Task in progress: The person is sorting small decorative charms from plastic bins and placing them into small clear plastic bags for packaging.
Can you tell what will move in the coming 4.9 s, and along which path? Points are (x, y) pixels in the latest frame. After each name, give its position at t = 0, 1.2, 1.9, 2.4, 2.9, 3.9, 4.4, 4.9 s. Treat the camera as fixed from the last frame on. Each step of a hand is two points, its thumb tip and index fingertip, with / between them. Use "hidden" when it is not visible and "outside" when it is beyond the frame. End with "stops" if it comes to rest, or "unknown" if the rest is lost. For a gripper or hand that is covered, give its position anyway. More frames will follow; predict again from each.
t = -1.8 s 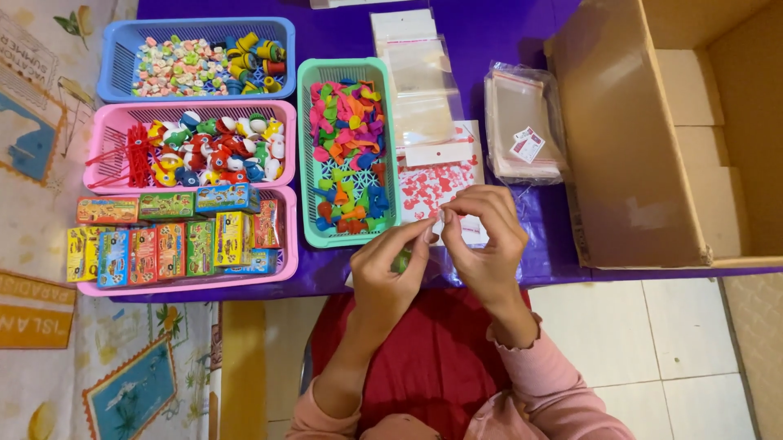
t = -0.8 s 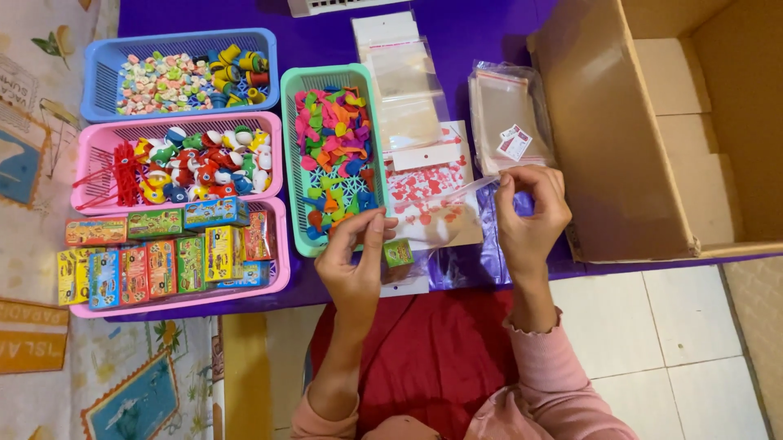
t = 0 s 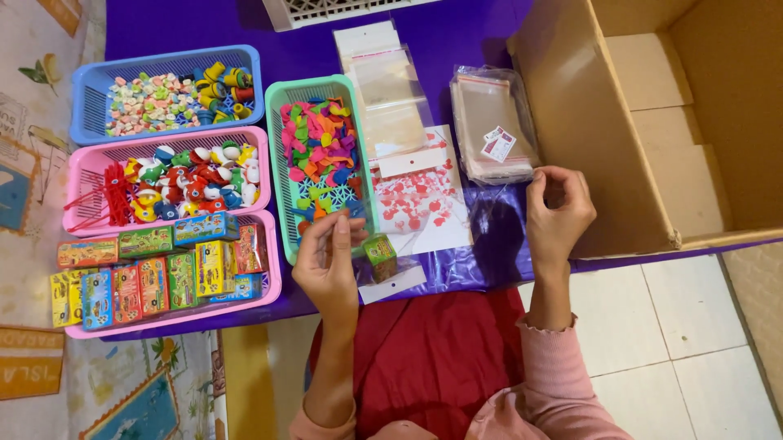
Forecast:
clear bag with green toy box: (383, 254) (427, 260) (528, 264) (588, 294) (587, 312) (606, 271) (608, 262) (589, 273)
thin adhesive backing strip: (520, 178) (511, 206) hidden hidden hidden hidden hidden hidden
left hand: (342, 220)/(346, 211) (396, 222)/(399, 215) (513, 223)/(518, 218) (587, 261)/(591, 248) (596, 259)/(603, 254) (603, 231)/(615, 232) (601, 216)/(614, 213) (579, 223)/(585, 210)
right hand: (540, 174)/(539, 171) (523, 210)/(525, 200) (562, 261)/(554, 250) (637, 283)/(635, 268) (662, 293)/(655, 277) (649, 266)/(646, 253) (679, 259)/(673, 240) (657, 271)/(671, 241)

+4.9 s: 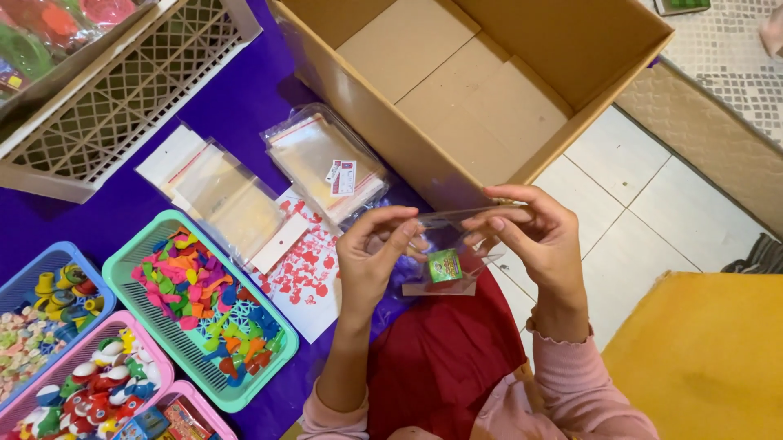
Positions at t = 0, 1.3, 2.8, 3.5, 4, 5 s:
clear bag with green toy box: (445, 259) (437, 305) (440, 281) (448, 258) (443, 253) (447, 250)
left hand: (410, 224)/(410, 208) (400, 279)/(404, 273) (398, 271)/(403, 275) (415, 253)/(408, 251) (427, 253)/(421, 236) (443, 246)/(440, 236)
right hand: (494, 221)/(489, 189) (485, 266)/(483, 291) (488, 256)/(480, 269) (477, 242)/(497, 220) (472, 248)/(480, 218) (465, 233)/(449, 238)

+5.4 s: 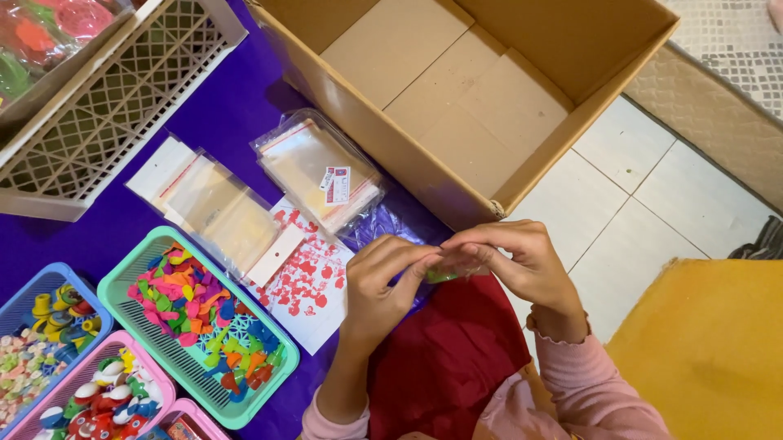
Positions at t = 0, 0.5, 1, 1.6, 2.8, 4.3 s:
clear bag with green toy box: (449, 266) (452, 266) (488, 256) (522, 234) (374, 275) (267, 326)
left hand: (436, 253)/(442, 255) (446, 253)/(445, 249) (489, 219)/(494, 213) (517, 173)/(519, 160) (326, 235)/(330, 222) (208, 353)/(174, 354)
right hand: (466, 242)/(446, 247) (473, 241)/(459, 233) (514, 225)/(510, 214) (588, 164)/(562, 153) (386, 205)/(354, 205) (242, 306)/(228, 307)

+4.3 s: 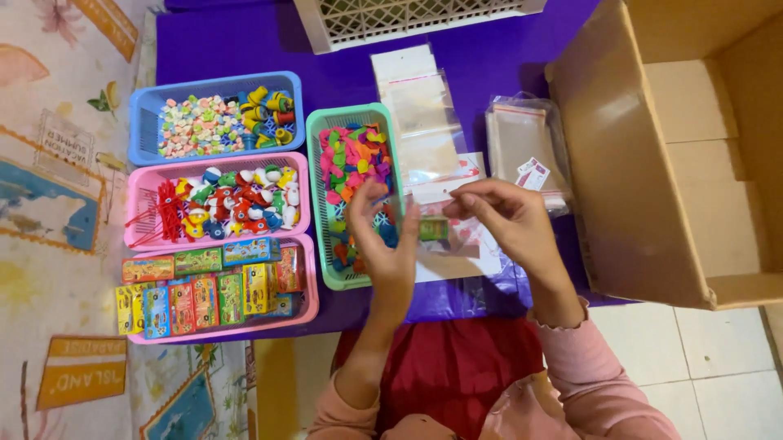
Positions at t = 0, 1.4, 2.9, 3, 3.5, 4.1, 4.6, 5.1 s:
clear bag with green toy box: (437, 227) (472, 196) (720, 258) stops
left hand: (411, 210)/(387, 192) (542, 348)/(535, 356) (558, 305)/(563, 308) (558, 306)/(564, 309) (532, 287)/(539, 290) (400, 267)/(410, 265) (363, 276)/(376, 273) (393, 275)/(403, 275)
right hand: (459, 198)/(448, 190) (477, 114)/(464, 118) outside outside (688, 261)/(688, 244) (520, 231)/(514, 206) (470, 216)/(461, 199) (525, 214)/(523, 198)

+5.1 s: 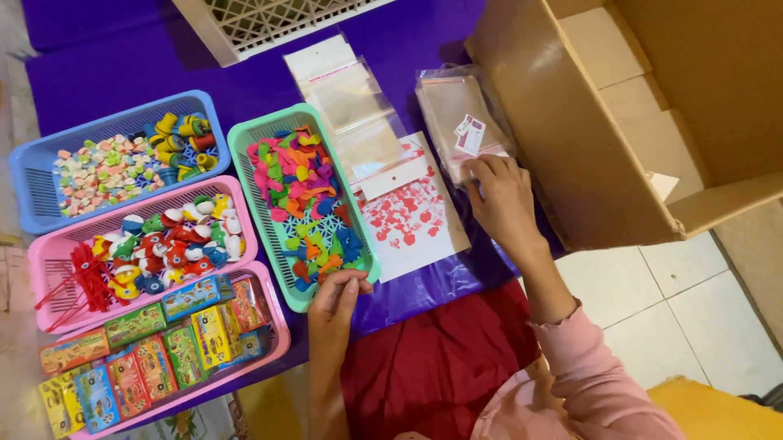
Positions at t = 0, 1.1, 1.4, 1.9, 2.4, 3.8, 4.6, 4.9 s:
empty clear bag with white header: hidden hidden hidden hidden (483, 170) (492, 187) (513, 228) (498, 228)
left hand: (354, 281)/(365, 278) (404, 272)/(415, 270) (402, 275)/(414, 272) (402, 274)/(413, 271) (407, 274)/(417, 270) (472, 214)/(472, 188) (493, 216)/(491, 218) (479, 211)/(481, 213)
right hand: (473, 184)/(468, 169) (494, 184)/(483, 178) (494, 181)/(486, 171) (484, 178)/(480, 178) (490, 177)/(487, 182) (512, 201)/(511, 200) (538, 208)/(556, 188) (522, 208)/(538, 202)

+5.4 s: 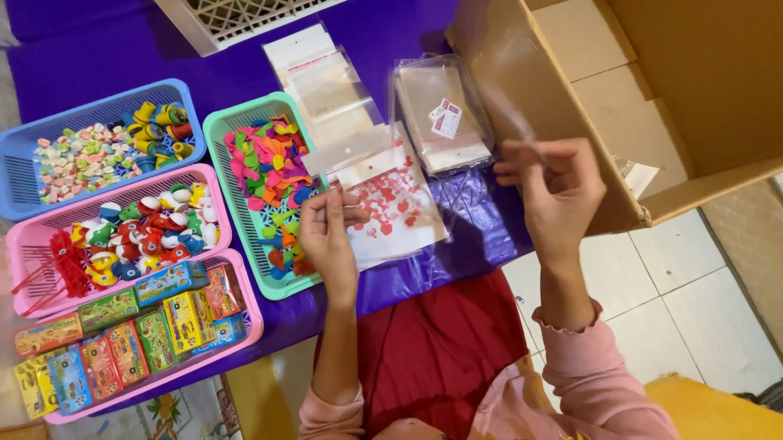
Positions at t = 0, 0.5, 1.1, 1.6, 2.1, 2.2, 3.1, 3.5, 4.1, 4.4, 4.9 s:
empty clear bag with white header: (373, 202) (363, 203) (265, 219) (213, 267) (192, 279) (192, 283) (151, 357) (121, 384) stops
second empty clear bag with white header: (514, 132) (446, 130) stops
left hand: (332, 196)/(340, 195) (321, 205)/(328, 206) (241, 252)/(245, 235) (218, 271)/(220, 257) (222, 277)/(209, 265) (229, 276)/(216, 262) (152, 346)/(162, 336) (113, 379)/(117, 371) (114, 374)/(112, 367) stops
right hand: (520, 154)/(525, 153) (481, 157)/(464, 142) (351, 237)/(341, 208) (287, 253)/(295, 258) (261, 270)/(272, 271) (260, 274)/(271, 274) (216, 326)/(225, 325) (200, 286)/(194, 291) (192, 243)/(174, 240) (156, 256)/(125, 255) (166, 255)/(142, 244)

